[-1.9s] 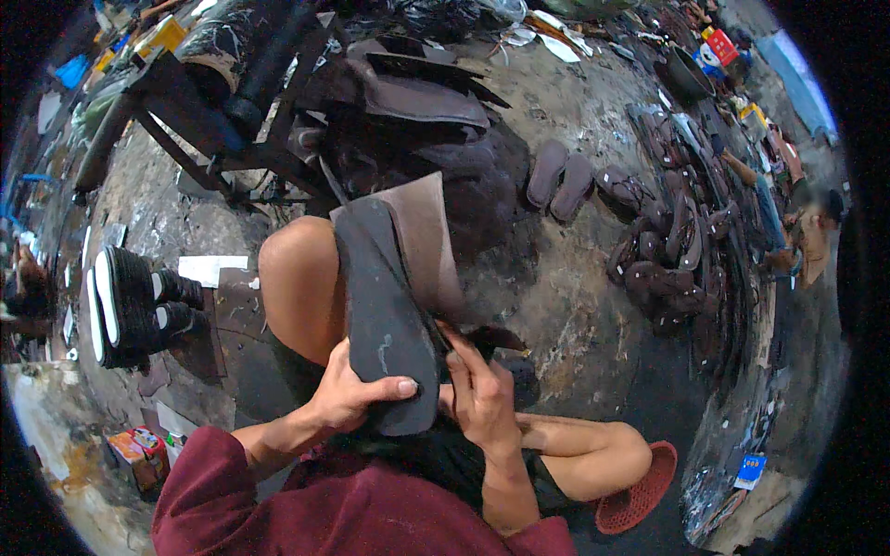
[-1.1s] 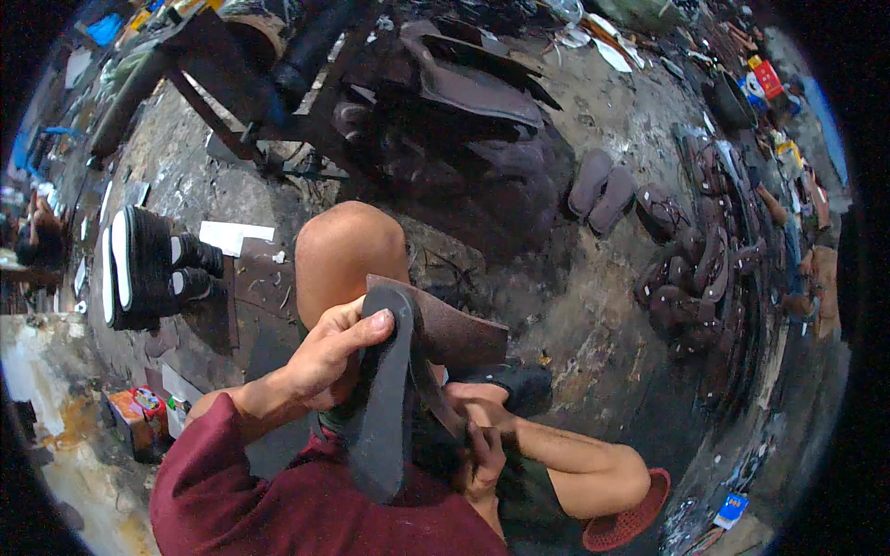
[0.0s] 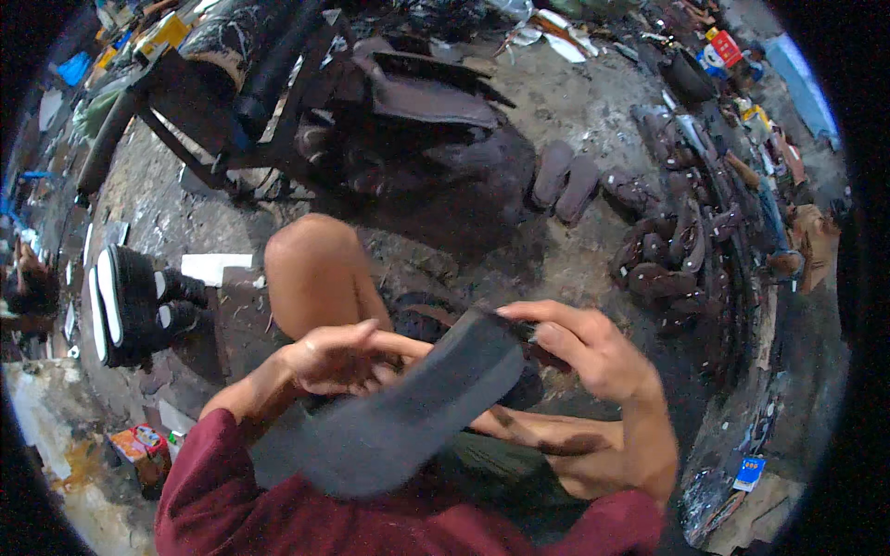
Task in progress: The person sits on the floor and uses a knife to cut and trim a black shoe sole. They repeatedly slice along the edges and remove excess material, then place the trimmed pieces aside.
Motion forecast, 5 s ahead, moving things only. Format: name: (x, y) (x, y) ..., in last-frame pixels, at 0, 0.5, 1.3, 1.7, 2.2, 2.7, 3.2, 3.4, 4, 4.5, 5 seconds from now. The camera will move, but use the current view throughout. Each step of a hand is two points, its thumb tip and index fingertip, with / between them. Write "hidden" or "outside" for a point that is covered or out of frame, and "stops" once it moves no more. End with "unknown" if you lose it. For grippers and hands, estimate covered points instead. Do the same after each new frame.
long curved knife with wooden handle: (512, 325) (476, 330) (430, 360) (424, 327) (417, 186) (539, 225) (515, 277) (536, 317) (638, 304) (628, 297) (615, 274)
black and brown shoe sole: (414, 406) (415, 234) (366, 290) (367, 284) (370, 294) (425, 311) (415, 292) (439, 270) (602, 249) (588, 279) (603, 254)
left hand: (386, 343)/(435, 361) (440, 272)/(438, 249) (383, 346)/(382, 310) (387, 336)/(390, 316) (386, 368)/(389, 336) (402, 343)/(446, 344) (385, 297)/(410, 313) (402, 281)/(426, 298) (456, 321)/(450, 327) (448, 314)/(448, 290) (461, 321)/(464, 300)
right hand: (526, 328)/(496, 307) (495, 415)/(503, 383) (480, 416)/(473, 387) (456, 379)/(458, 347) (432, 245)/(434, 215) (454, 274)/(471, 242) (475, 345)/(471, 336) (467, 385)/(463, 375) (585, 322)/(586, 320) (586, 310)/(593, 317) (589, 288)/(605, 289)

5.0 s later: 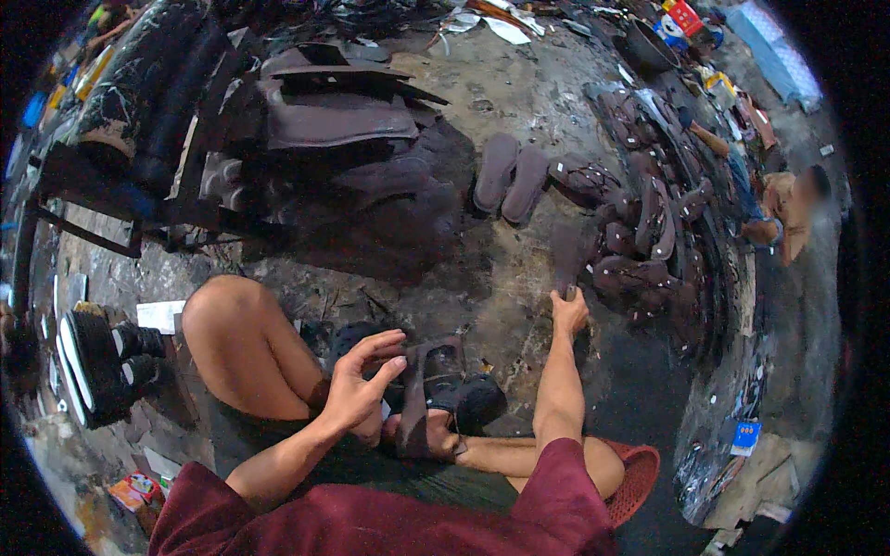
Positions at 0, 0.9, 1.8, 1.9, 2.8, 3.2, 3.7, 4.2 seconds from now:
long curved knife with wooden handle: (581, 274) (359, 124) (586, 383) (555, 365) (422, 433) (399, 409) (318, 324) (307, 221)
black and brown shoe sole: (566, 254) (553, 293) stops
black and brown shoe sole: hidden hidden (362, 325) (333, 321) (295, 348) (296, 357) (297, 360) (315, 382)
black and brown shoe sole: hidden hidden (401, 226) (372, 246) (349, 310) (357, 333) (356, 344) (376, 324)
left hand: (400, 363)/(402, 338) (387, 343)/(390, 328) (347, 384)/(315, 308) (374, 375)/(332, 321) (303, 358)/(294, 320) (309, 380)/(301, 342) (310, 397)/(299, 359) (329, 424)/(311, 367)
right hand: (554, 292)/(572, 289) (345, 151)/(358, 115) (482, 379)/(493, 375) (444, 402)/(453, 396) (459, 500)/(464, 479) (417, 451)/(416, 430) (397, 421)/(400, 399) (314, 337)/(339, 267)

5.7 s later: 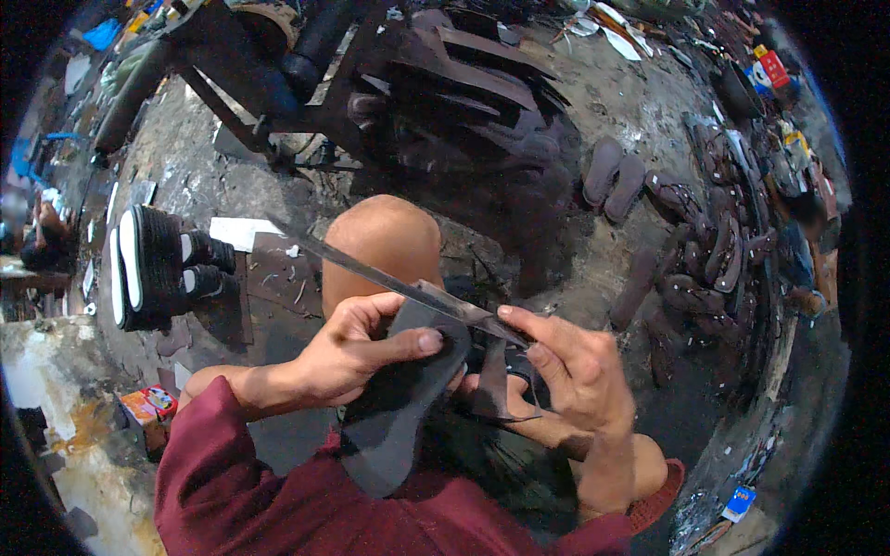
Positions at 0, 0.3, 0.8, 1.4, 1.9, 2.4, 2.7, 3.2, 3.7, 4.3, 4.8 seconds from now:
long curved knife with wooden handle: (417, 295) (502, 309) (554, 314) (492, 336) (570, 295) (509, 363) (466, 413) (454, 333) (611, 325) (643, 277) (639, 356)
black and brown shoe sole: (403, 393) (425, 407) (515, 242) (491, 274) (486, 300) (402, 401) (382, 387) (412, 419) (406, 217) (488, 251) (492, 325)
left hand: (435, 336)/(449, 315) (444, 356)/(470, 317) (544, 264)/(543, 252) (472, 327)/(479, 304) (470, 332)/(467, 295) (401, 317)/(421, 305) (388, 309)/(409, 302) (441, 369)/(449, 348) (453, 251)/(439, 213) (534, 307)/(518, 282) (482, 287)/(491, 262)
right hand: (526, 352)/(510, 308) (534, 326)/(502, 289) (546, 402)/(572, 372) (530, 420)/(538, 384) (486, 410)/(525, 355) (516, 429)/(522, 402) (503, 450)/(505, 428) (534, 396)/(527, 363) (591, 395)/(596, 359) (537, 357)/(563, 318) (545, 413)/(543, 396)

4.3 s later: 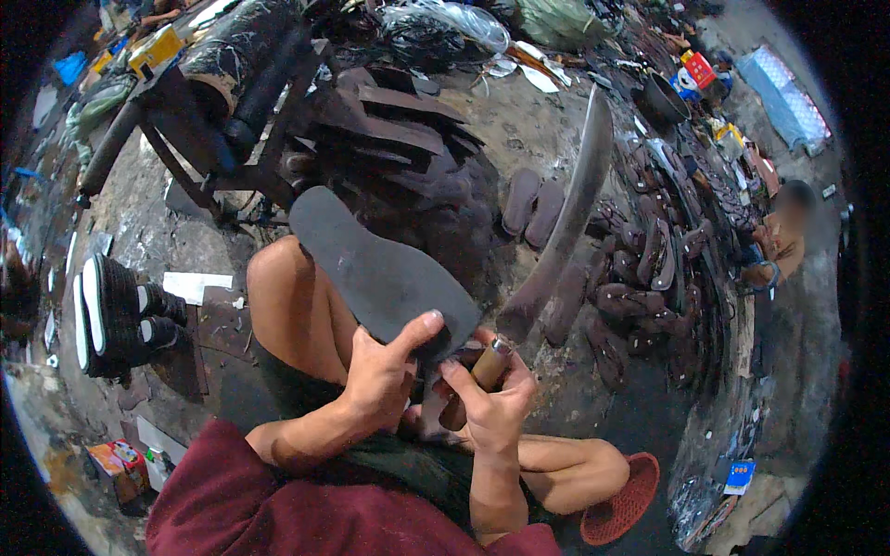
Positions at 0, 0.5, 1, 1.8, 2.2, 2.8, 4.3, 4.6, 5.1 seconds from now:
long curved knife with wooden handle: (540, 281) (557, 355) (508, 329) (528, 308) (461, 248) (391, 391) (386, 232) (478, 283) (457, 384)
black and brown shoe sole: (385, 275) (398, 337) (433, 306) (532, 292) stops
black and brown shoe sole: (456, 282) (456, 282) (456, 282) (456, 282) (444, 256) (313, 393) (297, 343) (366, 263) (376, 285)
left hand: (435, 319)/(423, 303) (390, 309)/(390, 284) (425, 305)/(408, 270) (419, 310)/(415, 287) (382, 281)/(371, 259) (303, 329)/(320, 313) (310, 335)/(367, 299) (392, 285)/(407, 273) (400, 325)/(398, 304)
right hand: (450, 366)/(471, 330) (473, 420)/(471, 406) (451, 395)/(479, 373) (495, 310)/(524, 313) (436, 316)/(453, 303) (448, 444)/(444, 422) (459, 334)/(448, 289) (479, 378)/(487, 338) (492, 437)/(492, 410)

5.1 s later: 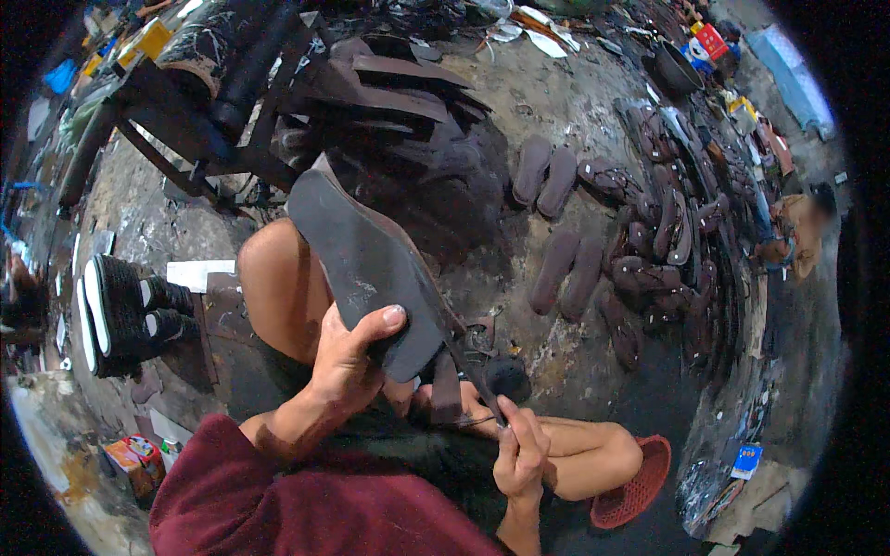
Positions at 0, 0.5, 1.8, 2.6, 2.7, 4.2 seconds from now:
long curved knife with wooden handle: (466, 368) (380, 272) (362, 340) (507, 316) (503, 301) (381, 250)
black and brown shoe sole: (369, 271) (333, 300) (293, 405) (373, 291) (369, 265) (329, 317)
left hand: (399, 312)/(399, 286) (385, 378)/(380, 326) (376, 384)/(388, 358) (439, 278)/(428, 255) (431, 265)/(426, 249) (390, 359)/(381, 331)
right hand: (503, 424)/(503, 396) (432, 335)/(422, 299) (469, 378)/(454, 331) (502, 393)/(528, 355) (498, 397)/(528, 362) (430, 339)/(426, 308)

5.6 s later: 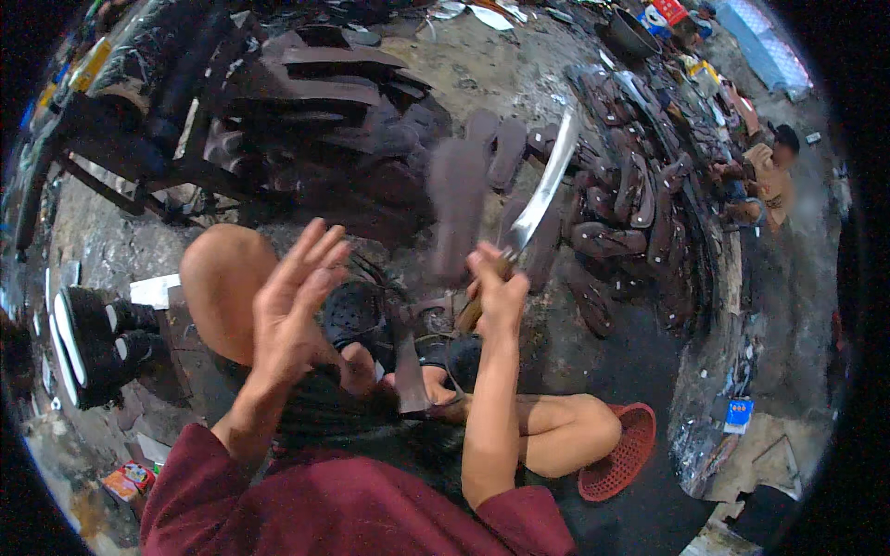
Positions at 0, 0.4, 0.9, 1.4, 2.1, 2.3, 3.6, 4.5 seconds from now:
long curved knife with wooden handle: (528, 222) (584, 256) (458, 188) (588, 203) (473, 410) (417, 368) (298, 263) (392, 196)
black and brown shoe sole: (456, 206) (546, 247) (546, 256) stops
black and brown shoe sole: hidden hidden hidden (403, 250) (270, 226) (278, 244) (272, 282) (317, 319)
black and brown shoe sole: hidden hidden hidden (439, 176) (327, 169) (338, 190) (338, 243) hidden
left hand: (325, 270)/(327, 228) (269, 227)/(265, 186) (322, 231)/(318, 192) (370, 301)/(328, 191) (275, 232)/(273, 213) (274, 235)/(274, 225) (283, 301)/(278, 275) (308, 349)/(292, 295)
right hand: (473, 256)/(482, 247) (550, 281)/(556, 274) (426, 223)/(433, 217) (482, 252)/(497, 257) (461, 424)/(473, 391) (491, 427)/(503, 400) (389, 334)/(392, 305) (339, 350)/(363, 288)

